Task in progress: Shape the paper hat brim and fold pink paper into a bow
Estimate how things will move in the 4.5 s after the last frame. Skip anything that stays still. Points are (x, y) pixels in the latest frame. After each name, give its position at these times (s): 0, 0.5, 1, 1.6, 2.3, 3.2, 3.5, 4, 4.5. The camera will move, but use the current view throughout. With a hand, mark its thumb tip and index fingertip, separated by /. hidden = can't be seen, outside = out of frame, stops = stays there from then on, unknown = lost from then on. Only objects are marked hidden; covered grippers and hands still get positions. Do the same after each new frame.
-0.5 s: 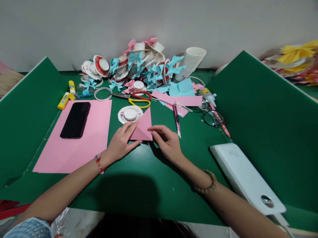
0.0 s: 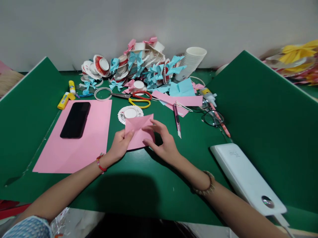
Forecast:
small pink paper square: (139, 132) (139, 129) (139, 132) (147, 126) (144, 130) (142, 106) (149, 113) (149, 115) (151, 115)
left hand: (135, 130)/(138, 135) (134, 129)/(135, 125) (130, 126)/(134, 123) (137, 140)/(143, 124) (142, 135)/(142, 127) (144, 101)/(145, 98) (149, 111)/(151, 104) (152, 113)/(152, 106) (154, 116)/(152, 110)
right hand: (145, 140)/(148, 121) (149, 137)/(143, 133) (155, 136)/(146, 134) (151, 135)/(148, 135) (145, 139)/(144, 136) (147, 121)/(140, 113) (159, 102)/(160, 105) (159, 102)/(162, 106) (161, 101)/(163, 105)

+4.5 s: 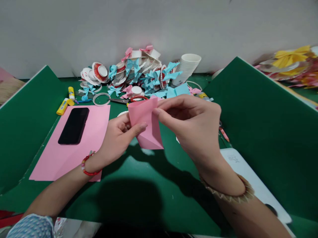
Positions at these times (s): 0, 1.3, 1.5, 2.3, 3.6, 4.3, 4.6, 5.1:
small pink paper square: (146, 123) (147, 128) (147, 128) (146, 130) (141, 121) (152, 105) (125, 125) (124, 119)
left hand: (149, 123)/(148, 117) (145, 119)/(142, 126) (145, 119)/(140, 127) (142, 117)/(139, 126) (130, 117)/(131, 128) (139, 113)/(134, 127) (136, 109)/(129, 120) (131, 111)/(127, 117)
right hand: (155, 109)/(157, 113) (150, 111)/(154, 112) (151, 110)/(153, 111) (151, 110)/(152, 114) (157, 105)/(162, 109) (174, 98)/(172, 101) (138, 146)/(145, 157) (142, 123)/(142, 130)

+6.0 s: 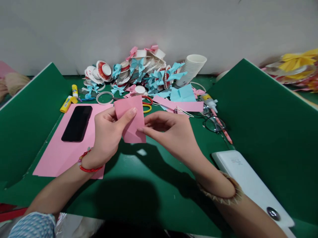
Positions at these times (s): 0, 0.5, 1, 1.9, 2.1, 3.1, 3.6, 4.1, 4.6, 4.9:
small pink paper square: (131, 119) (132, 120) (135, 122) (134, 129) (133, 126) (140, 117) (145, 112) (145, 132) (145, 133) (134, 128)
left hand: (136, 110)/(134, 113) (137, 110)/(135, 113) (141, 114)/(138, 116) (124, 93)/(113, 108) (109, 86)/(117, 105) (132, 105)/(131, 113) (134, 109)/(135, 116) (141, 125)/(144, 128) (140, 126)/(145, 130) (130, 119)/(131, 122)
right hand: (138, 128)/(141, 128) (136, 130)/(144, 132) (140, 124)/(144, 128) (138, 127)/(143, 130) (138, 127)/(143, 130) (144, 118)/(147, 123) (150, 111)/(153, 112) (149, 124)/(148, 128) (149, 128)/(149, 131) (159, 116)/(162, 119)

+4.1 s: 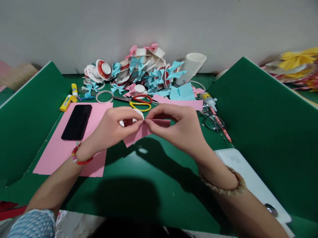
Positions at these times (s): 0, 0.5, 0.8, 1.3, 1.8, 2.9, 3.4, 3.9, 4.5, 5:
small pink paper square: (144, 130) (144, 130) (133, 126) (145, 129) (148, 124) (136, 140) (132, 134) (145, 133) (151, 133) (145, 135)
left hand: (140, 122)/(143, 125) (140, 124)/(144, 127) (130, 117)/(130, 120) (136, 120)/(136, 123) (125, 111)/(126, 112) (123, 128)/(123, 130) (125, 128)/(125, 131) (133, 134)/(132, 136) (144, 144)/(145, 128) (144, 144)/(144, 138)
right hand: (149, 121)/(147, 125) (149, 125)/(148, 128) (159, 114)/(161, 117) (149, 115)/(149, 121) (155, 111)/(155, 117) (147, 136)/(146, 137) (156, 129)/(156, 131) (156, 129)/(156, 135) (148, 137)/(154, 144) (141, 144)/(145, 147)

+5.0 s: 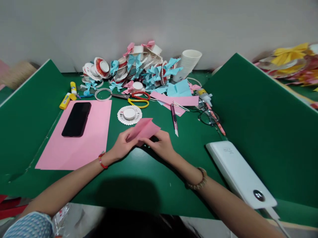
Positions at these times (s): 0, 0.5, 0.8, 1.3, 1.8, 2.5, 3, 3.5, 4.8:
small pink paper square: (144, 130) (140, 127) (141, 126) (141, 128) (136, 133) (136, 130) (139, 130) (145, 117) (148, 117)
left hand: (143, 137)/(143, 133) (134, 130)/(134, 132) (131, 130)/(128, 137) (126, 129)/(126, 113) (132, 138)/(136, 134) (133, 137)/(135, 135) (135, 134)/(132, 135) (141, 124)/(140, 125) (144, 115)/(138, 121)
right hand: (140, 138)/(144, 141) (150, 127)/(161, 123) (152, 126)/(158, 120) (150, 127)/(156, 120) (152, 137)/(143, 134) (145, 138)/(142, 137) (144, 137)/(152, 140) (144, 113)/(146, 115) (145, 111)/(155, 111)

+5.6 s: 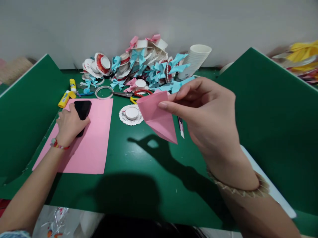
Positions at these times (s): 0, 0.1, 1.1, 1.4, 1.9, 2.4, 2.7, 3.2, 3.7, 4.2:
small pink paper square: (158, 116) (158, 116) (164, 109) (154, 115) (152, 116) (151, 116) (152, 115) (149, 118) (148, 120) (148, 120)
left hand: (91, 117)/(77, 110) (90, 116)/(76, 111) (173, 104)/(167, 104) (155, 111)/(152, 115) (150, 110)/(154, 106) (151, 109)/(154, 106) (155, 114)/(154, 110) (147, 99)/(143, 104) (146, 98)/(144, 105) (145, 100)/(143, 102)
right hand: (158, 104)/(178, 103) (159, 104)/(178, 102) (165, 97)/(187, 96) (156, 103)/(169, 101) (164, 98)/(170, 96) (160, 98)/(157, 101) (158, 99)/(159, 103) (161, 97)/(161, 103) (159, 99)/(157, 104) (158, 100)/(156, 104)

